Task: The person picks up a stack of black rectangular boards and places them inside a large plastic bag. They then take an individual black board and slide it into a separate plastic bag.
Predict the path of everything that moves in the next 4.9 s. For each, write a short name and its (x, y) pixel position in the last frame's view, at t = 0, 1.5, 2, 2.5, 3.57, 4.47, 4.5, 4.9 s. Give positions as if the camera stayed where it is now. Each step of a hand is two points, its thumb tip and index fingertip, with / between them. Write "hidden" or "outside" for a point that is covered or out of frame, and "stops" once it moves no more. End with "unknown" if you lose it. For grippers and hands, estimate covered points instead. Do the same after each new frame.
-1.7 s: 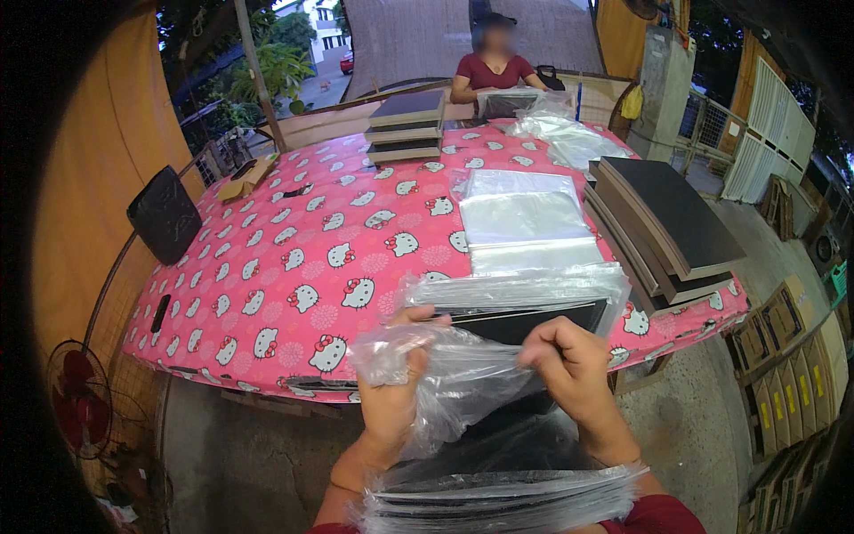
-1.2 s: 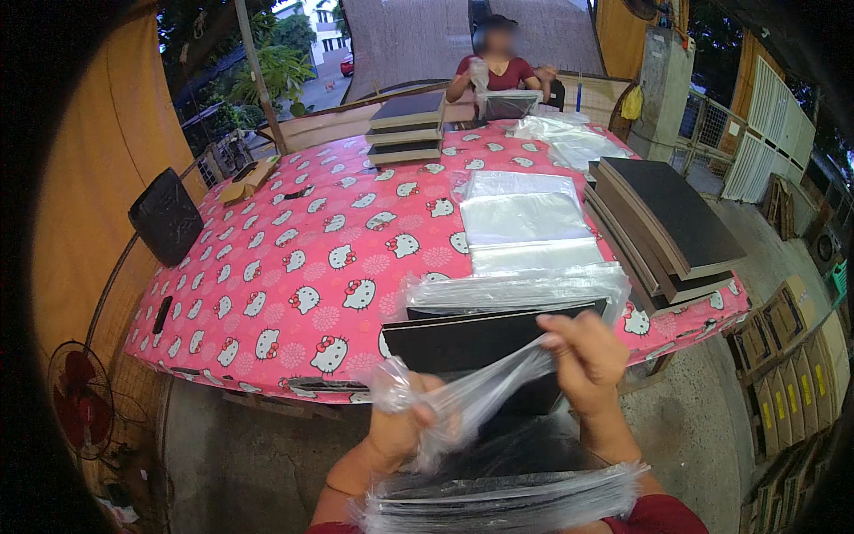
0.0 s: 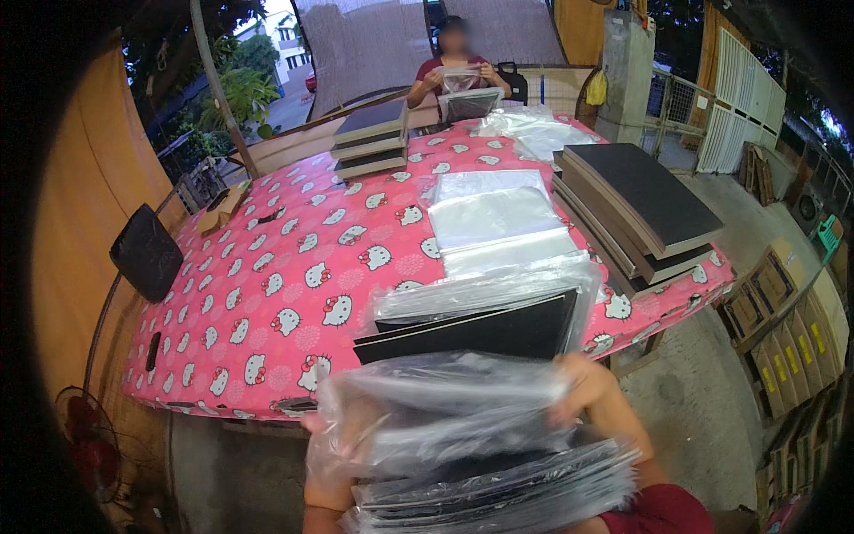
clear plastic bag: (440, 407) (473, 402) (474, 419) (470, 441) hidden hidden hidden hidden
clear plastic bag: hidden hidden hidden hidden (454, 387) (490, 400) (489, 400) (517, 402)
black board with white back: (467, 344) (479, 413) (474, 429) (477, 444) (455, 466) stops
left hand: (286, 434)/(309, 409) (384, 430)/(384, 405) (398, 449)/(403, 425) (397, 459)/(405, 439) (412, 370)/(417, 344) (407, 415)/(413, 411) (411, 420)/(413, 414) (415, 447)/(415, 434)
right hand: (554, 421)/(539, 416) (547, 411)/(548, 398) (549, 420)/(549, 412) (555, 421)/(557, 414) (514, 360)/(515, 354) (556, 373)/(543, 365) (558, 363)/(545, 352) (617, 330)/(611, 343)

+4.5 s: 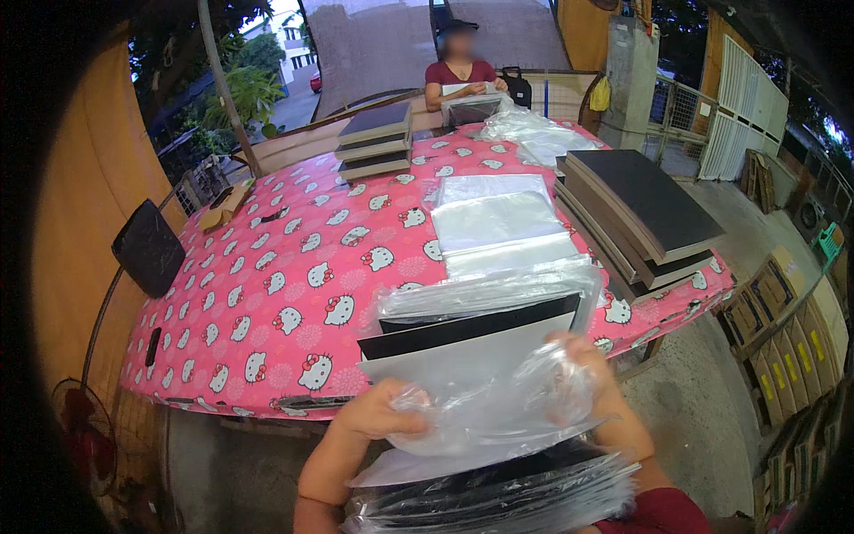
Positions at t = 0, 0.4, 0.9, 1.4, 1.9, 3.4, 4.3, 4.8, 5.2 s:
clear plastic bag: (496, 398) (523, 400) (531, 387) (523, 394) (461, 406) (482, 444) hidden hidden hidden
clear plastic bag: hidden hidden hidden hidden hidden (266, 409) (448, 357) (466, 382) (443, 409)
black board with white back: (467, 358) (467, 358) (467, 358) (467, 358) (477, 409) (482, 452) hidden hidden hidden
left hand: (420, 415)/(422, 410) (422, 443)/(422, 430) (431, 444)/(438, 420) (421, 419)/(426, 421) (357, 410)/(344, 395) (231, 390)/(248, 353) (398, 318)/(406, 302) (415, 354)/(431, 353) (300, 388)/(320, 364)
right hand: (564, 364)/(552, 353) (621, 333)/(615, 345) (609, 336)/(583, 336) (601, 369)/(587, 358) (578, 370)/(573, 355) (640, 332)/(629, 291) (514, 330)/(520, 321) (518, 405)/(524, 395) (554, 428)/(543, 417)

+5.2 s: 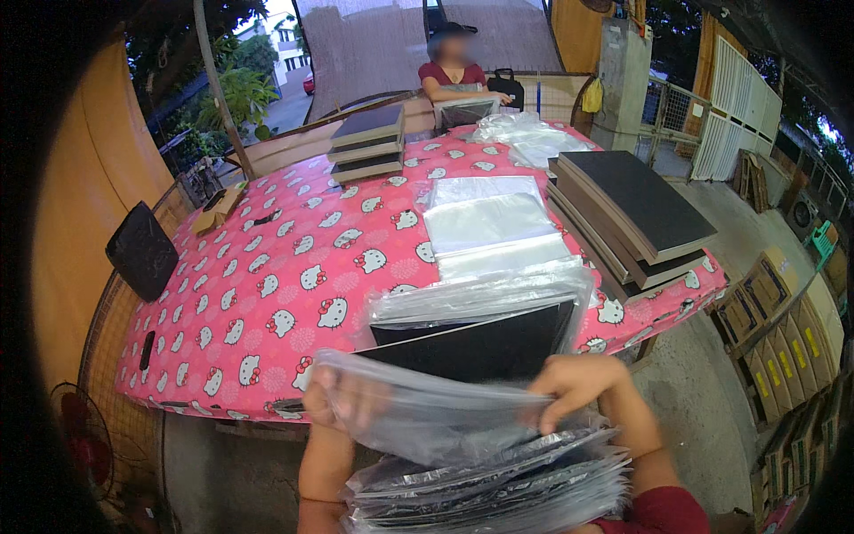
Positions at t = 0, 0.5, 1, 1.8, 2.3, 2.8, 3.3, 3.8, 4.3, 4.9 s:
clear plastic bag: (434, 411) (463, 414) (467, 392) (478, 386) (474, 412) (465, 395) (468, 413) (467, 422) (463, 430) (477, 415)
black board with white back: (480, 354) (480, 354) (480, 354) (471, 359) (462, 377) (470, 405) (474, 422) (473, 433) (469, 440) (480, 429)
black board with white back: hidden hidden hidden hidden (469, 338) (528, 351) (506, 371) (468, 357) (469, 366) (469, 366)
left hand: (290, 392)/(309, 367) (346, 402)/(378, 393) (349, 381)/(365, 379) (399, 412)/(393, 402) (388, 416)/(383, 415) (342, 396)/(334, 385) (344, 426)/(340, 413) (341, 433)/(343, 422) (411, 453)/(414, 450) (327, 418)/(384, 412)
right hand: (547, 429)/(536, 417) (560, 430)/(545, 415) (556, 384)/(556, 373) (573, 362)/(567, 314) (555, 387)/(568, 365) (566, 354)/(555, 352) (545, 394)/(544, 358) (547, 396)/(538, 365) (553, 419)/(553, 412) (580, 297)/(581, 293)

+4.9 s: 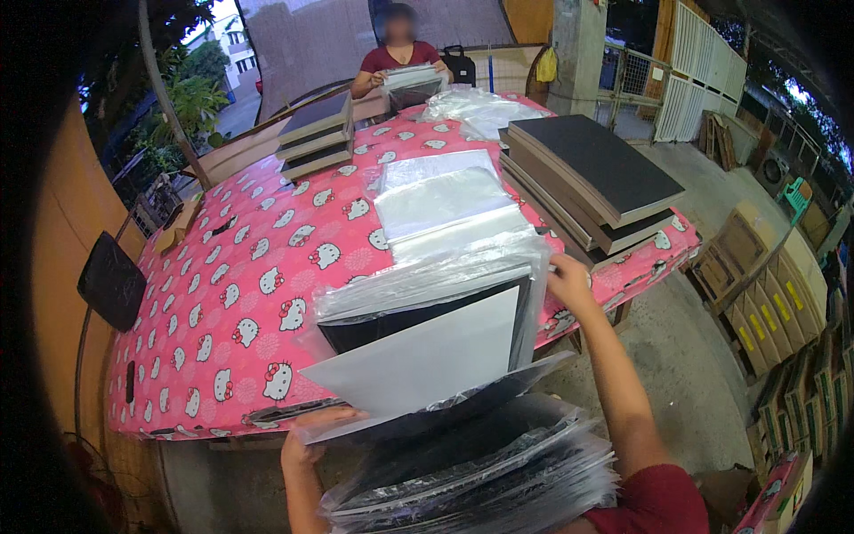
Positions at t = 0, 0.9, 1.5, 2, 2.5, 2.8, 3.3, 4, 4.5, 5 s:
clear plastic bag: hidden (465, 211) (424, 184) (422, 181) (376, 155) (356, 164) (270, 221) (313, 197) (412, 190) (342, 326)
crumpled bunch of clear plastic bags: hidden (497, 207) (468, 203) (494, 153) (625, 120) (531, 184) (532, 218) stops
left hand: (292, 427)/(350, 413) (410, 412)/(425, 363) (447, 241)/(384, 188) (350, 176)/(351, 178) (256, 177)/(273, 172) (230, 169)/(240, 163) (201, 163)/(213, 144) (221, 155)/(232, 133) (328, 200)/(329, 184) (184, 285)/(234, 255)
right hand: (542, 270)/(543, 265) (487, 176)/(493, 161) (417, 135)/(427, 127) (496, 111)/(485, 102) (726, 134)/(730, 134) (558, 195)/(555, 169) (477, 137)/(485, 118) (419, 141)/(421, 129) (557, 77)/(526, 83) (526, 311)/(509, 315)

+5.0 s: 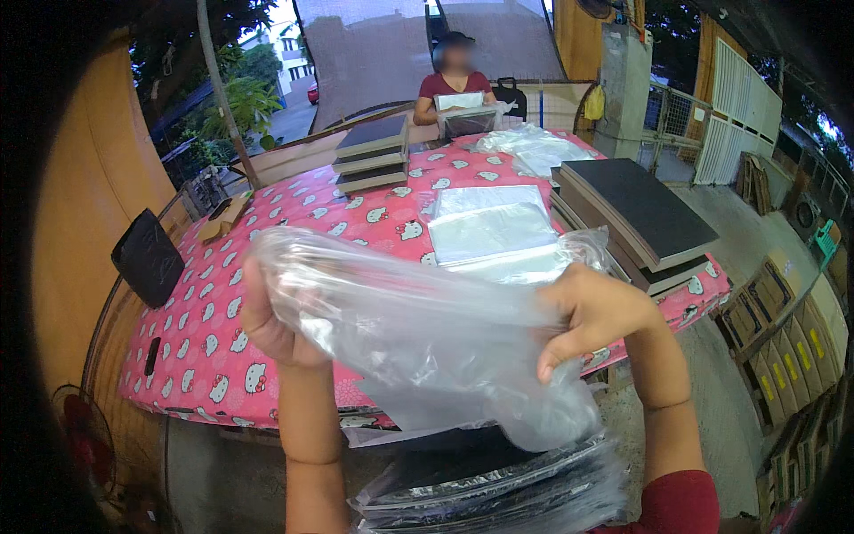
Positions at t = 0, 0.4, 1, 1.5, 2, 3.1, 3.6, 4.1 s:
stack of bagged black boards: (488, 491) (488, 491) (488, 491) (488, 491) (488, 491) (488, 491) (475, 464) (451, 397)
clear plastic bag: (427, 334) (561, 365) (467, 392) (469, 405) (471, 408) (479, 440) hidden hidden
black board with white back: (468, 373) (468, 373) (468, 373) (468, 373) (496, 372) (483, 451) hidden hidden
left hand: (273, 277)/(330, 258) (349, 391)/(383, 377) (350, 393)/(367, 375) (371, 423)/(367, 423) (364, 419)/(360, 410) (396, 461)/(404, 450) (344, 480)/(324, 429) (397, 455)/(380, 397)
right hand: (580, 336)/(562, 340) (574, 419)/(555, 403) (584, 362)/(571, 337) (572, 363)/(569, 317) (570, 364)/(576, 329) (536, 436)/(541, 422) (602, 428)/(604, 378) (585, 462)/(604, 322)

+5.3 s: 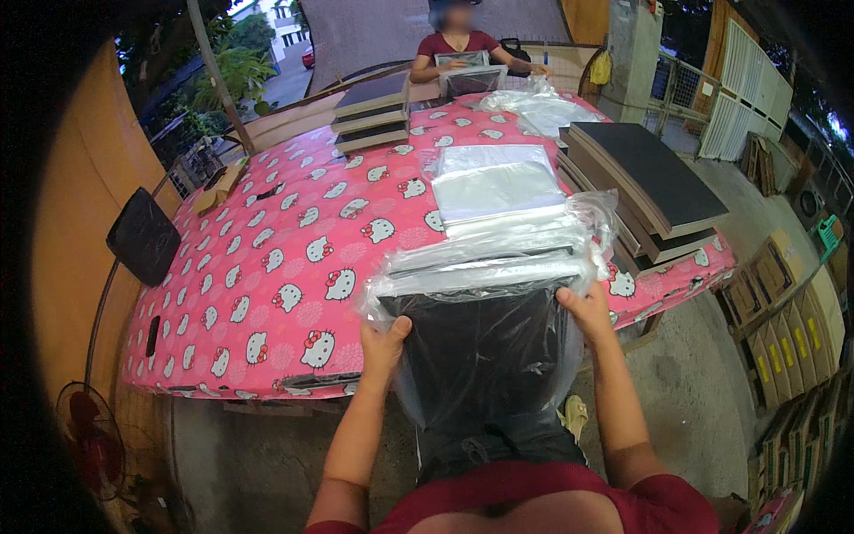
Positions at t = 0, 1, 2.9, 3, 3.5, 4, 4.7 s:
stack of bagged black boards: (480, 340) (304, 234) hidden (310, 228) hidden hidden hidden
left hand: (407, 316)/(385, 291) (186, 221)/(208, 199) unknown
right hand: (560, 291)/(563, 266) (313, 226)/(335, 162) (442, 305)/(441, 301) (447, 306)/(445, 302) (460, 346)/(462, 342) (451, 353)/(454, 349) (453, 338)/(457, 336)

